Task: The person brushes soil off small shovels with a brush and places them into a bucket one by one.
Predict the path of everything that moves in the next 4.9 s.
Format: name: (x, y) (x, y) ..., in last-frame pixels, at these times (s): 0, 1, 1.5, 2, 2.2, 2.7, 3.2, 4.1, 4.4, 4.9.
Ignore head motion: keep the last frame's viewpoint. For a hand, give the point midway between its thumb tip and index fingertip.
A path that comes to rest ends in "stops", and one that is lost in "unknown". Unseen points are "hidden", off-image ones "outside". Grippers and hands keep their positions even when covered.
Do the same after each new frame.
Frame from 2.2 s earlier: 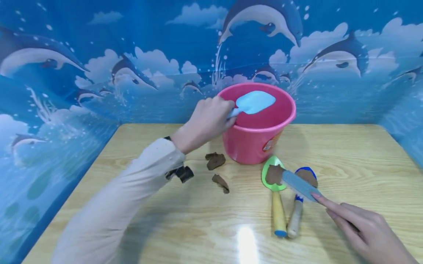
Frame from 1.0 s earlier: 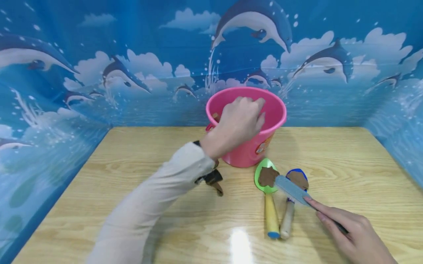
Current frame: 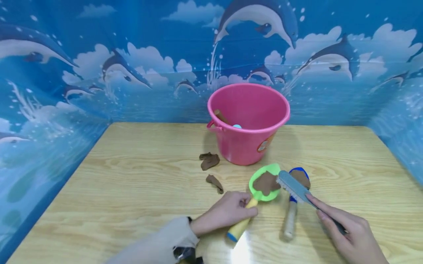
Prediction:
green shovel with yellow handle: (255, 199) (232, 220) stops
gray-blue brush: (304, 194) (267, 212) (262, 216) (261, 218) (265, 211) (265, 212) (266, 212) (269, 207) (264, 215) (264, 213)
flat brown lump of soil: (266, 183) (237, 201) (246, 197) (252, 194) (253, 189) (253, 189) (252, 189) (256, 187) (253, 191) (253, 191)
left hand: (252, 215) (237, 243) (236, 249) stops
right hand: (313, 205) (277, 224) (273, 230) (274, 229) (274, 228) (274, 228) (275, 228) (277, 226) (275, 229) (276, 229)

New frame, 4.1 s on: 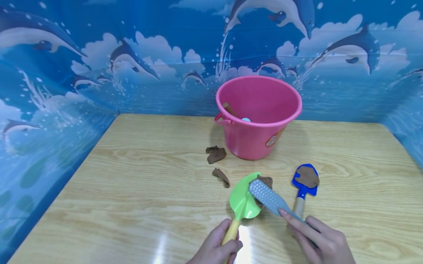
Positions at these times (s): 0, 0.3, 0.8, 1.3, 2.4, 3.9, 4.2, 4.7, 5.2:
gray-blue brush: (278, 205) (272, 212) (272, 210) (279, 203) (287, 200) (272, 211) (269, 211) (265, 213) (264, 216)
flat brown lump of soil: (265, 183) (262, 187) (261, 187) (263, 180) (265, 174) (255, 175) stops
right hand: (285, 224) (284, 227) (284, 227) (286, 224) (292, 220) (282, 228) (280, 229) stops

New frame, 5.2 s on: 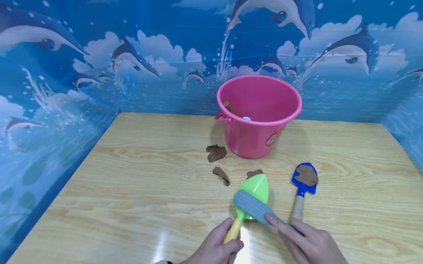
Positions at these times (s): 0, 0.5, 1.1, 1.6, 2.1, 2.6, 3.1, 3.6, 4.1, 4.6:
gray-blue brush: (264, 213) (263, 215) (272, 205) (274, 205) (270, 207) (272, 206) (281, 199) (281, 198) (277, 203) (278, 202)
left hand: (242, 243) (242, 243) (241, 243) (241, 242) (242, 241) (240, 235) (238, 231) (239, 233) stops
right hand: (278, 225) (277, 226) (282, 224) (282, 224) (278, 225) (279, 224) (286, 218) (286, 220) stops

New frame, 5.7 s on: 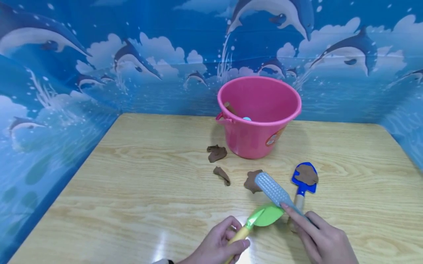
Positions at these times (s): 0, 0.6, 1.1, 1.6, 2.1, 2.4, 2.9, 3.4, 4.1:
green shovel with yellow handle: (248, 227) (245, 225) (242, 224) (240, 223) stops
gray-blue brush: (282, 199) (282, 198) (275, 205) (263, 218) (263, 219) (276, 204) (272, 209) (266, 213) (270, 210)
right hand: (286, 221) (287, 219) (284, 224) (278, 233) (280, 233) (284, 225) (282, 227) (277, 231) (278, 227)

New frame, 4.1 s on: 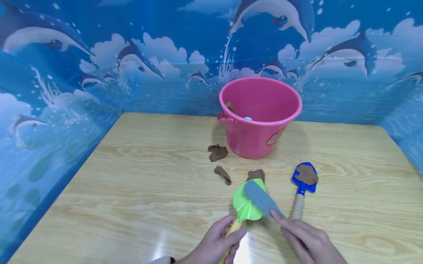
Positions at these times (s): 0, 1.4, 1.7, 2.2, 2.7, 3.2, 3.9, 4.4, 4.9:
green shovel with yellow handle: (239, 221) (241, 223) (243, 229) (238, 222) (239, 223) (240, 223) (239, 220) (238, 150) (256, 96)
gray-blue brush: (270, 208) (262, 215) (274, 204) (273, 203) (262, 213) (258, 221) (274, 205) (278, 216) (275, 221)
left hand: (245, 235) (247, 237) (247, 243) (246, 235) (247, 234) (247, 236) (245, 232) (242, 162) (247, 105)
right hand: (279, 225) (269, 232) (277, 223) (278, 222) (270, 230) (268, 235) (283, 220) (287, 231) (283, 235)

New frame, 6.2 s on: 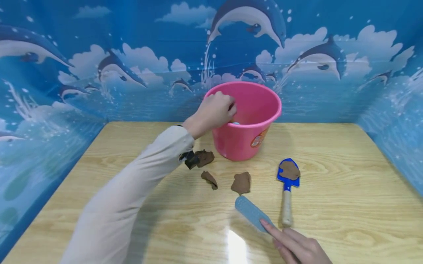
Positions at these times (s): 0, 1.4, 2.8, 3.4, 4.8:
dark blue shovel with wooden handle: (288, 191) (285, 189) (229, 217) stops
gray-blue brush: (261, 220) (330, 191) (284, 191) (258, 203) (269, 193)
flat brown lump of soil: (290, 171) (292, 169) (245, 195) (243, 202) (246, 197)
left hand: (232, 112) (282, 211) (231, 231) stops
right hand: (268, 233) (333, 195) (289, 202) (264, 216) (270, 211)

